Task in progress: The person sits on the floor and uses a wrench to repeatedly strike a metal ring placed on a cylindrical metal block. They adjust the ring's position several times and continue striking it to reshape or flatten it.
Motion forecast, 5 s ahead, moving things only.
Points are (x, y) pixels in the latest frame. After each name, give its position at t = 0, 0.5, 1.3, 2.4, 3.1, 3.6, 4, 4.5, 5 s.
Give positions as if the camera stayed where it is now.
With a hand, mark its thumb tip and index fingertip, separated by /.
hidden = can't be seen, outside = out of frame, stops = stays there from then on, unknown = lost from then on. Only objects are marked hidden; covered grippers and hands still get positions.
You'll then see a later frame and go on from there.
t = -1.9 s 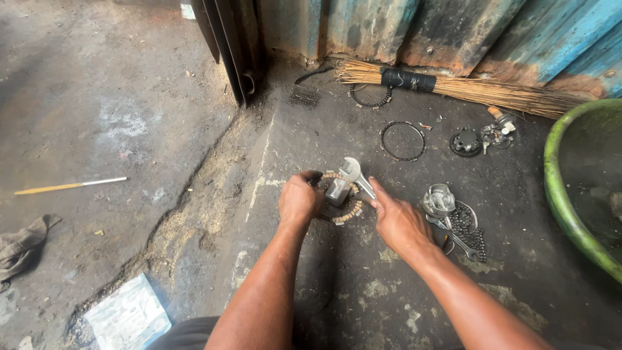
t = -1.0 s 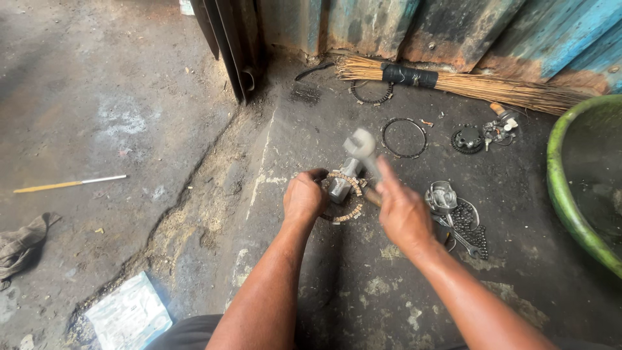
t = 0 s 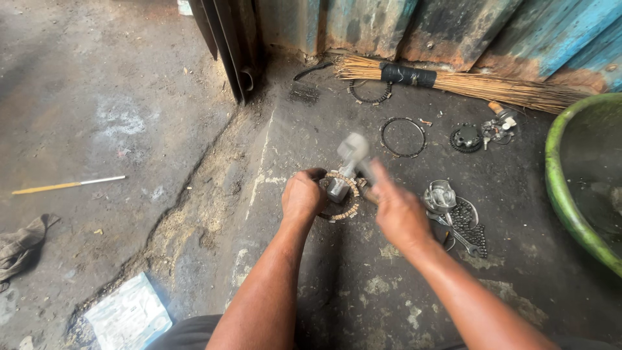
large open-end wrench: (372, 179) (370, 183) (369, 193) (376, 177) (382, 174) (374, 180) (372, 179) (366, 183) (374, 173)
right hand: (379, 191)/(376, 157) (384, 201)/(379, 171) (379, 204)/(370, 174) (381, 190)/(380, 158) (387, 186)/(387, 156) (387, 193)/(383, 165) (382, 194)/(378, 165) (380, 199)/(371, 169) (379, 189)/(379, 158)

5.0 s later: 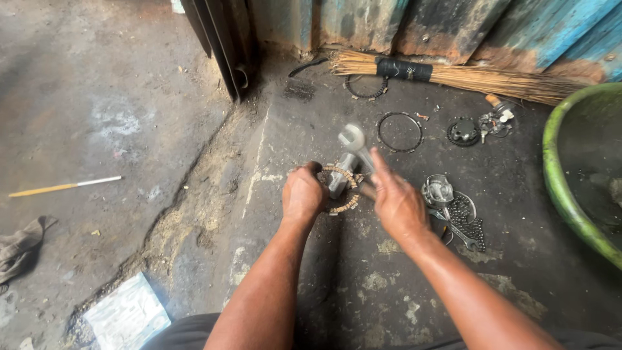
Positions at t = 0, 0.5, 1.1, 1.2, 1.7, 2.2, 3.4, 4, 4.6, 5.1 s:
large open-end wrench: (371, 169) (375, 180) (378, 183) (381, 178) (371, 175) (364, 182) (374, 171) (372, 174) (377, 172) (379, 188)
left hand: (318, 183)/(318, 166) (310, 177)/(303, 168) (317, 168)/(317, 177) (314, 166)/(308, 171) (314, 169)/(311, 176) (314, 168)/(311, 172) (316, 168)/(313, 175) (317, 169)/(313, 175) (318, 168)/(314, 176) (312, 159)/(308, 168)
right hand: (377, 185)/(376, 154) (383, 188)/(380, 163) (382, 190)/(381, 168) (385, 186)/(386, 161) (380, 186)/(376, 158) (381, 194)/(367, 168) (378, 177)/(376, 153) (384, 186)/(379, 162) (383, 180)/(381, 156) (381, 197)/(380, 185)

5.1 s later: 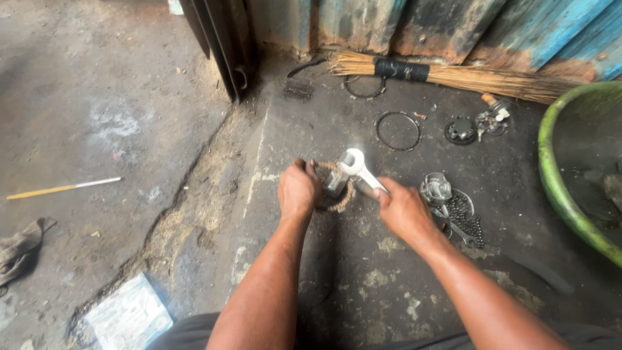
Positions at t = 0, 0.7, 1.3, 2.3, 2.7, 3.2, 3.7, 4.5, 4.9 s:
large open-end wrench: (378, 187) (420, 289) stops
clutch plate ring with tan pads: (329, 186) (331, 185) (353, 222) (320, 181) (329, 185) (327, 177) stops
flat metal scraper blade: (540, 273) (474, 212) (426, 157) (354, 180) (355, 176) (365, 163) (367, 161) (377, 167) (361, 160)
left hand: (311, 159)/(307, 168) (314, 154)/(310, 163) (363, 187)/(364, 184) (328, 163)/(307, 154) (331, 162)/(321, 160) (344, 157)/(331, 156) (345, 162)/(334, 160) (345, 159)/(332, 157) (345, 159)/(333, 154)
right hand: (380, 196)/(379, 184) (478, 193)/(500, 195) (426, 175)/(426, 164) (355, 182)/(355, 178) (359, 176)/(359, 174) (352, 173)/(353, 170) (357, 174)/(356, 169) (367, 173)/(370, 177) (361, 175)/(350, 169)

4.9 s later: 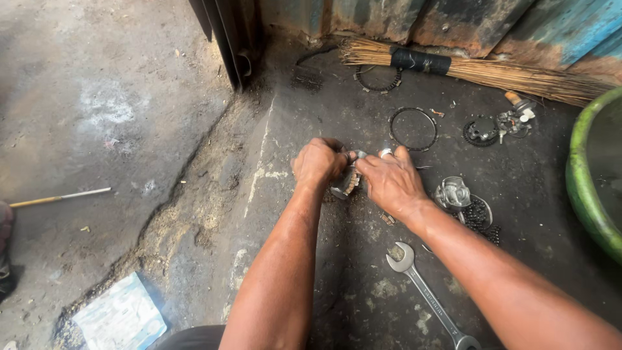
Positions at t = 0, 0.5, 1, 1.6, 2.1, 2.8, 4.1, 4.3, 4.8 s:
clutch plate ring with tan pads: (338, 174) (337, 174) (337, 174) (337, 172) (338, 174) (338, 173) (333, 173) (329, 175) (314, 171)
flat metal scraper blade: (374, 159) (377, 164) (377, 153) (373, 162) (373, 151) (374, 147) (370, 154) (363, 165) (357, 154)
left hand: (353, 155)/(341, 150) (355, 155)/(340, 149) (352, 154)/(341, 150) (352, 157)/(340, 155) (352, 156)/(342, 152) (348, 156)/(341, 150) (348, 158)/(336, 152) (342, 158)/(333, 152) (328, 154)/(317, 148)
right hand: (370, 174)/(358, 167) (372, 178)/(364, 175) (362, 165)/(362, 163) (362, 173)/(361, 172) (361, 170)/(357, 166) (361, 166)/(361, 167) (358, 170)/(357, 170) (355, 177)/(351, 176) (342, 175)/(338, 164)

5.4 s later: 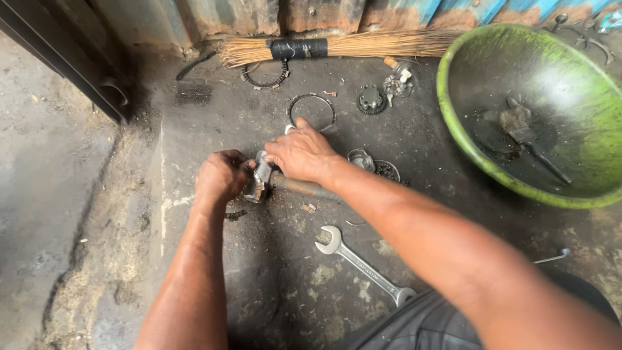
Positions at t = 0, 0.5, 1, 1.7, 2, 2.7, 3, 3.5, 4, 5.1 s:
clutch plate ring with tan pads: (241, 187) (244, 191) (248, 190) (250, 188) (252, 185) (255, 183) (254, 183) (254, 184) (253, 182) (283, 168)
flat metal scraper blade: (282, 138) (272, 158) (278, 152) (277, 147) (277, 145) (276, 145) (277, 145) (288, 159) (282, 146) (293, 155)
left hand: (254, 162)/(247, 162) (251, 168)/(242, 162) (251, 171)/(244, 163) (257, 166)/(252, 164) (257, 163)/(252, 158) (260, 163)/(258, 161) (261, 162)/(254, 159) (265, 161)/(255, 162) (264, 161)/(254, 160) (270, 171)/(266, 182)
right hand: (263, 161)/(269, 164) (258, 179)/(250, 168) (274, 173)/(254, 163) (279, 166)/(267, 169) (279, 166)/(263, 164) (277, 167)/(270, 168) (279, 168)/(271, 169) (286, 171)/(271, 170) (278, 167)/(275, 168) (282, 164)/(281, 155)

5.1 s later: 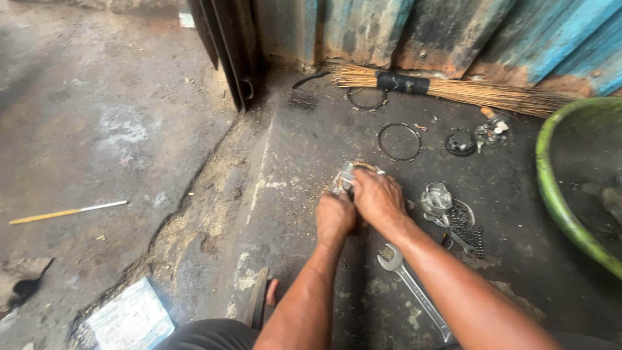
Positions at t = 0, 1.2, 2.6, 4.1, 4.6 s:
flat metal scraper blade: (368, 175) (370, 173) (367, 175) (362, 172) (354, 176)
left hand: (343, 183)/(336, 192) (347, 192)/(349, 201) (344, 192)/(347, 204) (343, 189)/(346, 200) (344, 184)/(348, 197)

